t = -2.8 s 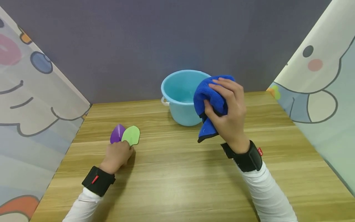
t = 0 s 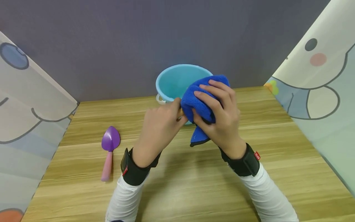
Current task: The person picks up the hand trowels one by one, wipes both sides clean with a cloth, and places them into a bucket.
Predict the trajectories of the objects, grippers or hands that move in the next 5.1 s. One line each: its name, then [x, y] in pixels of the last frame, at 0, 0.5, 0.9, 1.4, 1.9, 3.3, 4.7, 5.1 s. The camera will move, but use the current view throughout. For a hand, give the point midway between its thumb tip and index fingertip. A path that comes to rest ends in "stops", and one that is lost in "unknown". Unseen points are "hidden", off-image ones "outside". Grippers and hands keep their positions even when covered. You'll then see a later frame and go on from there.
green trowel with wooden handle: [183, 111] [184, 109] [184, 106] [185, 100] [188, 93] [185, 92] [192, 84] [192, 84]
blue cloth with black trim: [203, 104] [203, 103] [204, 100] [204, 93] hidden [217, 87] [191, 104] [192, 103]
left hand: [180, 114] [181, 114] [183, 109] [183, 102] [185, 101] [178, 100] [172, 106] [171, 107]
right hand: [195, 99] [196, 99] [198, 95] [198, 87] unknown

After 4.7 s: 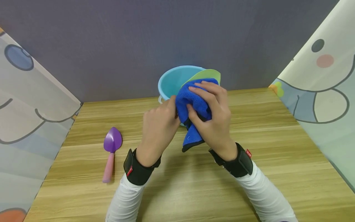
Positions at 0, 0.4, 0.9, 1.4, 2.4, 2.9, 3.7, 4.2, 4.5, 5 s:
green trowel with wooden handle: [195, 86] [196, 87] [198, 86] [187, 105] [191, 101] [192, 102] [194, 101] [195, 100] [193, 96] [189, 93]
blue cloth with black trim: [195, 107] [196, 107] [197, 106] [201, 103] [211, 99] [214, 97] [219, 94] [222, 93] [226, 91] [232, 91]
left hand: [175, 109] [174, 110] [176, 111] [184, 110] [186, 110] [189, 108] [190, 110] [191, 109] [187, 108] [181, 101]

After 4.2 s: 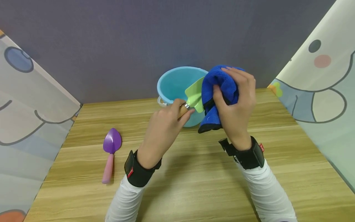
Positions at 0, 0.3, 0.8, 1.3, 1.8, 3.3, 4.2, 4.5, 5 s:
green trowel with wooden handle: [193, 101] [191, 97] [187, 93] [188, 94] [192, 82] [198, 96] [193, 101] stops
blue cloth with black trim: [220, 93] [224, 91] [230, 91] [227, 96] [191, 116] [198, 105] [215, 95] [218, 93] [215, 94]
left hand: [189, 109] [185, 108] [179, 101] [181, 101] [179, 101] [177, 109] [188, 105] [188, 105] [185, 105]
right hand: [221, 75] [228, 73] [237, 72] [233, 82] [186, 111] [194, 95] [215, 79] [221, 75] [213, 77]

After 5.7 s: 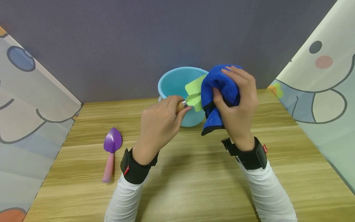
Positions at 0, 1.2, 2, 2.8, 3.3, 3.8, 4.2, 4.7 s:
green trowel with wooden handle: [193, 99] [197, 87] [198, 89] [192, 96] [188, 100] [189, 99] [190, 97] [190, 96]
blue cloth with black trim: [219, 93] [193, 110] [193, 108] [199, 103] [206, 99] [212, 96] [218, 93] [224, 92]
left hand: [186, 104] [177, 104] [176, 106] [176, 105] [184, 103] [186, 103] [184, 102] [181, 103]
right hand: [220, 77] [189, 105] [187, 103] [195, 96] [203, 90] [211, 84] [219, 79] [227, 74]

